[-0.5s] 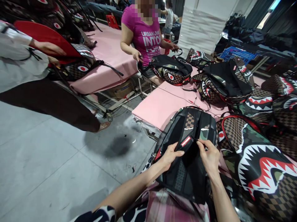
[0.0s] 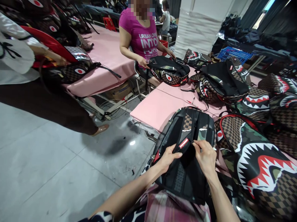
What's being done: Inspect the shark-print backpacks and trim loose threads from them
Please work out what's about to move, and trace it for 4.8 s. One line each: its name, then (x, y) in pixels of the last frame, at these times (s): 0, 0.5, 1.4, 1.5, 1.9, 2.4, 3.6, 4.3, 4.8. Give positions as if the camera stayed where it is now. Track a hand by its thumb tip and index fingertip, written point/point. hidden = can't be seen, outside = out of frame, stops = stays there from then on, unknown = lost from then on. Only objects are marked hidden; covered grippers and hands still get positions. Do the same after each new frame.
shark-print backpack with black padded back: (185, 154) (186, 152) (187, 151) (187, 153) (186, 155) (190, 152) (198, 129) stops
small thread snips: (194, 143) (205, 157) (206, 161) (207, 165) (213, 178) (227, 151) (230, 135) (240, 138) (222, 115)
left hand: (184, 155)/(185, 146) (178, 159)/(177, 158) (168, 144)/(180, 150) (167, 144)/(180, 150) (167, 146)/(177, 151) (171, 130)/(169, 126) (218, 105)/(210, 104) (216, 104)/(212, 106) (206, 102)/(202, 105)
right hand: (196, 143)/(194, 142) (203, 157)/(204, 156) (202, 165)/(202, 166) (202, 168)/(203, 167) (207, 179)/(208, 181) (221, 150)/(220, 152) (225, 135)/(222, 136) (234, 133)/(233, 134) (219, 113)/(215, 113)

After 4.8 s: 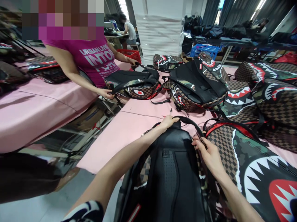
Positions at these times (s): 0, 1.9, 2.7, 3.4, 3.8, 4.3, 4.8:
shark-print backpack with black padded back: (172, 176) outside hidden hidden hidden outside outside
small thread snips: (202, 141) (156, 175) hidden hidden (148, 216) (156, 173) (174, 159)
left hand: (180, 119)/(176, 124) (125, 172)/(133, 171) unknown
right hand: (197, 141)/(192, 138) (139, 181)/(136, 159) unknown

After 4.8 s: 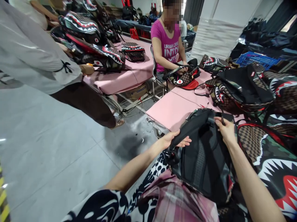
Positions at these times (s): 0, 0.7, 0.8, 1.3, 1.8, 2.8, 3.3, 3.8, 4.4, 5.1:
small thread snips: (223, 120) (216, 149) (226, 148) (196, 134) (187, 136) (186, 137) (192, 143) (190, 140) stops
left hand: (181, 130)/(189, 138) (190, 144)/(191, 131) (195, 166)/(201, 151) (182, 136)/(184, 134) (179, 130)/(179, 132) (182, 133)/(183, 134) (175, 133)/(177, 131) (184, 136)/(184, 137) (185, 136)/(185, 138) (178, 140)/(178, 134)
right hand: (215, 121)/(213, 119) (210, 147)/(207, 145) (215, 142)/(211, 139) (194, 133)/(193, 132) (188, 138)/(188, 136) (186, 138)/(186, 138) (192, 144)/(192, 142) (192, 142)/(192, 140) (191, 140)/(190, 142) (193, 139)/(193, 136)

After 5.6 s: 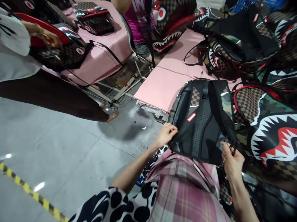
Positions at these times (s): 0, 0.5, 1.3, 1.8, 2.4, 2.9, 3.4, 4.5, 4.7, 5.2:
shark-print backpack with black padded back: (202, 121) (203, 123) (203, 123) (204, 122) (213, 132) (197, 131) (209, 134) stops
small thread snips: (232, 148) (229, 163) (228, 161) (228, 159) (226, 172) (237, 161) (218, 193) (211, 185) (209, 185) (212, 188)
left hand: (176, 130)/(175, 128) (173, 132)/(171, 125) (176, 135)/(174, 131) (179, 131)/(176, 129) (191, 155)/(190, 151) (190, 165)/(185, 162) (210, 173)/(205, 172) stops
right hand: (225, 146)/(223, 143) (222, 159)/(219, 160) (223, 159)/(220, 157) (224, 158)/(221, 156) (225, 175)/(220, 169) (234, 162)/(229, 156) (220, 200)/(213, 199) (218, 189)/(218, 195) (215, 190)/(214, 193) (215, 194)/(210, 190)

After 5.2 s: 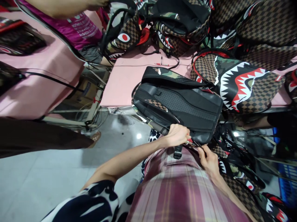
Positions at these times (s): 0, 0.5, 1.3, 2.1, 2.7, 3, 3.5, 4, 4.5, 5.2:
right hand: (199, 149)/(197, 149) (200, 146)/(201, 147) (200, 147)/(201, 148) (199, 146)/(201, 148) (201, 147)/(202, 150) (199, 146)/(200, 148) (199, 146)/(199, 150) (202, 146)/(202, 148) (200, 143)/(197, 140) (196, 139)/(195, 139)

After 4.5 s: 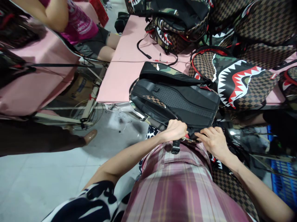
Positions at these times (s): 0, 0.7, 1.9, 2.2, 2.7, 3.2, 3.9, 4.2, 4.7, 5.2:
shark-print backpack with black padded back: (175, 101) (176, 99) (175, 99) (175, 98) (173, 98) (175, 98) (163, 94) (164, 91) (165, 91) (159, 101)
small thread snips: (200, 138) (197, 137) (191, 143) (188, 144) (211, 139) (189, 142) (185, 134) (180, 138) (181, 130) (210, 115)
left hand: (187, 132)/(183, 133) (188, 131)/(183, 133) (187, 130)/(182, 133) (184, 130)/(182, 133) (187, 131)/(182, 133) (185, 130)/(182, 133) (157, 120)/(156, 123) (159, 115)/(158, 119) (154, 117)/(154, 121) (141, 127)/(142, 127)
right hand: (199, 138)/(196, 134) (195, 134)/(193, 134) (191, 138)/(190, 138) (189, 138)/(189, 140) (206, 137)/(206, 142) (191, 136)/(189, 137) (184, 131)/(183, 125) (177, 135)/(178, 123) (182, 127)/(176, 127) (203, 114)/(201, 116)

